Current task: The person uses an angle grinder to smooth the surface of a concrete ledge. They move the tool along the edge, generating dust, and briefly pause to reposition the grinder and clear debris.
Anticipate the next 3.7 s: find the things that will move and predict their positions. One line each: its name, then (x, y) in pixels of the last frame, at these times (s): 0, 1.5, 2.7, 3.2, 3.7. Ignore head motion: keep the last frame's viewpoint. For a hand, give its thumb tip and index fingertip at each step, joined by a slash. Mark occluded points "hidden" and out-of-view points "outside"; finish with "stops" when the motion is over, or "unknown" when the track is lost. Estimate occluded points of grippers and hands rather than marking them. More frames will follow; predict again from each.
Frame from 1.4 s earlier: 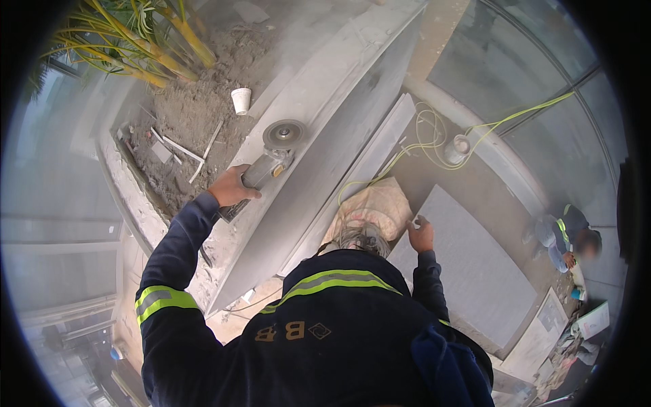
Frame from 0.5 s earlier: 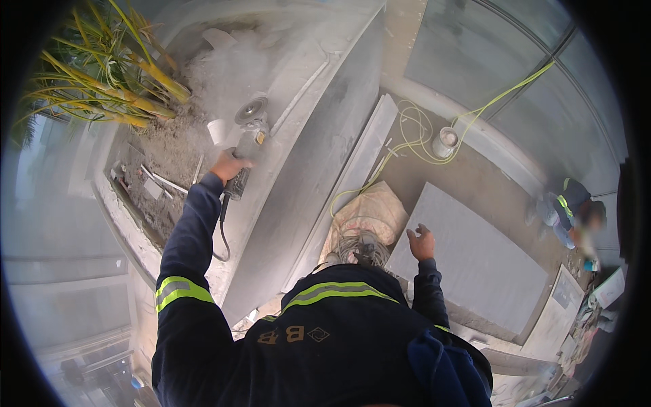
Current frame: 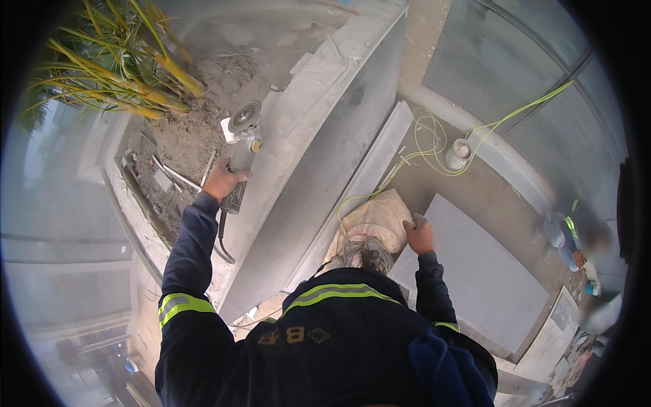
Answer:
grey corded angle grinder: (242, 155) (203, 209) (272, 144) (309, 88) (330, 80)
left hand: (249, 175)/(243, 164) (214, 236)/(208, 221) (267, 167)/(262, 149) (309, 106)/(298, 93) (333, 95)/(317, 87)
right hand: (405, 223)/(416, 214) (285, 134)/(282, 129) (438, 249)/(450, 244) (475, 176)/(483, 171) (468, 138)/(474, 133)

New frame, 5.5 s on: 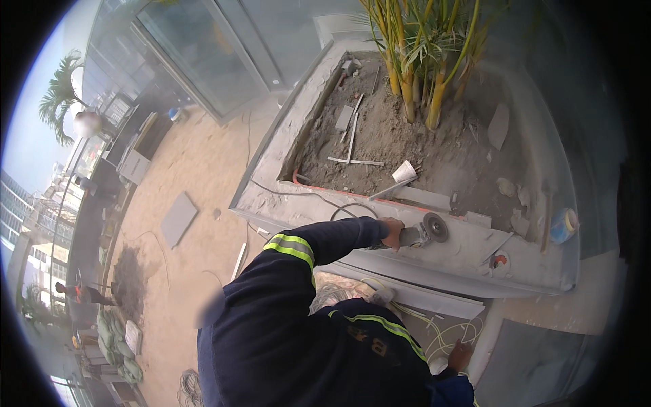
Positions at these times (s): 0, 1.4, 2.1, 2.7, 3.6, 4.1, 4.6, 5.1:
grey corded angle grinder: (413, 234) (429, 246) (445, 233) (374, 203) (383, 214) (382, 213) (384, 220) (378, 217)
pointed grey tile shard: (495, 245) (495, 245) (495, 245) (490, 219) stops
left hand: (395, 252)/(398, 233) (409, 255)/(422, 234) (427, 251)/(436, 231) (369, 230)/(366, 211) (379, 236)/(375, 221) (380, 233)/(377, 219) (379, 239)/(376, 228) (373, 239)/(370, 226)
right hand: (459, 339)/(463, 343) (435, 364)/(443, 368) (466, 321)/(476, 321) (468, 223)/(484, 218) (464, 256)/(478, 257) (438, 250)/(458, 246) (427, 237)/(446, 229) (446, 233)/(464, 224)

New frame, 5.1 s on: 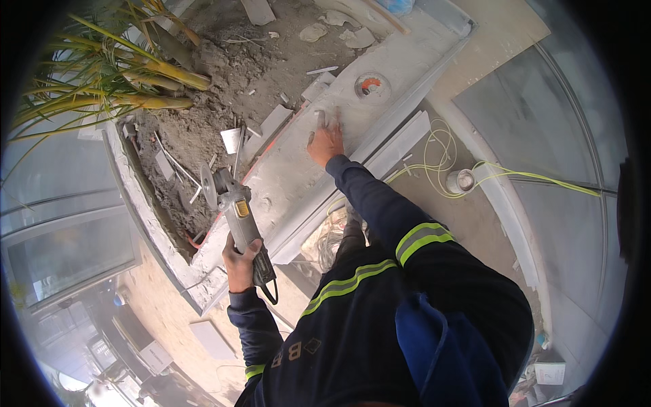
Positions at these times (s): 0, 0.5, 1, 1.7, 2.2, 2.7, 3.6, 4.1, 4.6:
grey corded angle grinder: (241, 221) (261, 198) (314, 156) (361, 111) (370, 115) (369, 114) (381, 116) (378, 97) (382, 103)
left hand: (257, 240)/(248, 230) (275, 222)/(266, 209) (311, 182)/(303, 155) (355, 134)/(349, 114) (373, 140)/(353, 122) (375, 124)/(369, 132) (197, 304)/(188, 297) outside/(199, 403) outside
right hand: (309, 136)/(311, 111) (363, 136)/(371, 114) (454, 223)/(468, 220) (452, 251)/(465, 252) (368, 137)/(372, 135) (370, 121)/(354, 127) (373, 134)/(379, 130) (392, 116)/(397, 115) (388, 123)/(391, 118)

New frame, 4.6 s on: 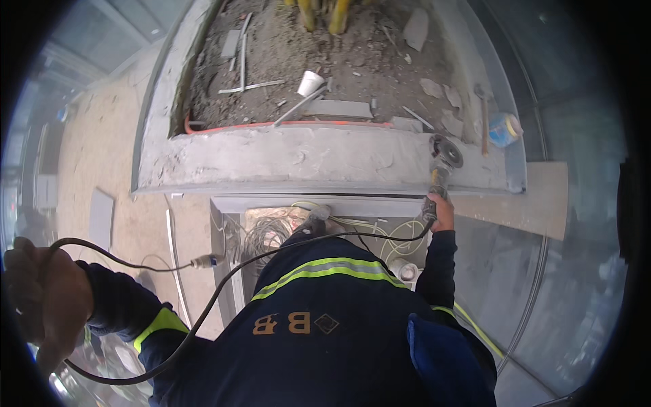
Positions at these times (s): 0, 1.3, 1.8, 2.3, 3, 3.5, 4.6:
grey corded angle grinder: (438, 180) (412, 177) (468, 187) (477, 187) (488, 181) (489, 180) (488, 171)
right hand: (430, 194)/(432, 193) (402, 195)/(409, 182) (458, 189)/(460, 188) (466, 183)/(475, 186) (474, 162)/(480, 186) (475, 164)/(483, 186) (476, 170)/(485, 177)

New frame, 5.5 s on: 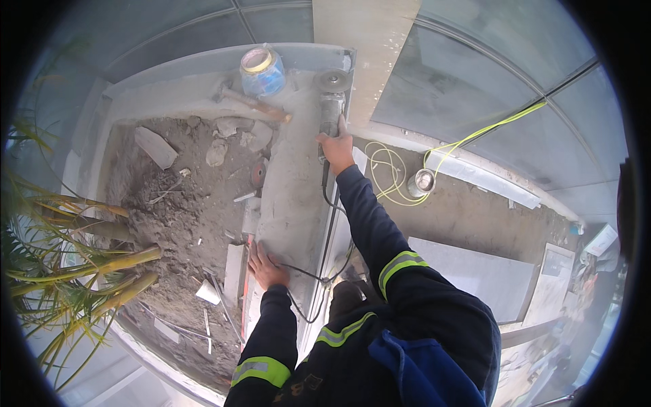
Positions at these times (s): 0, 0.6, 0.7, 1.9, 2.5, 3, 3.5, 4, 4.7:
grey corded angle grinder: (332, 111) (336, 105) (338, 104) (284, 335) (285, 333) (290, 354) (288, 372) outside hidden
left hand: (270, 257)/(259, 243) (271, 256)/(259, 242) (273, 257)/(260, 243) outside (300, 340)/(305, 331) (295, 348)/(301, 335) (300, 365)/(293, 355) outside outside
right hand: (318, 137)/(341, 116) (328, 133)/(349, 109) (332, 131)/(350, 107) (310, 339)/(283, 320) (316, 343)/(299, 333) (328, 361)/(299, 348) (330, 377)/(288, 359) (309, 309)/(283, 301) (305, 304)/(278, 294)

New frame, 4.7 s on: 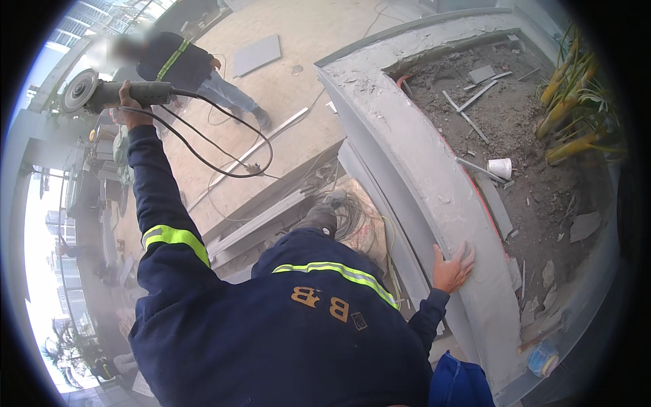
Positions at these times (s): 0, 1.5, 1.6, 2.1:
grey corded angle grinder: (114, 95) (142, 93) (142, 95) (126, 111)
left hand: (127, 84)/(128, 84) (153, 90)/(151, 94) (152, 90)/(150, 95) (133, 114)/(138, 107)
right hand: (439, 248)/(467, 241) (272, 21)/(286, 7) (257, 26)/(268, 12) (255, 16)/(261, 8)

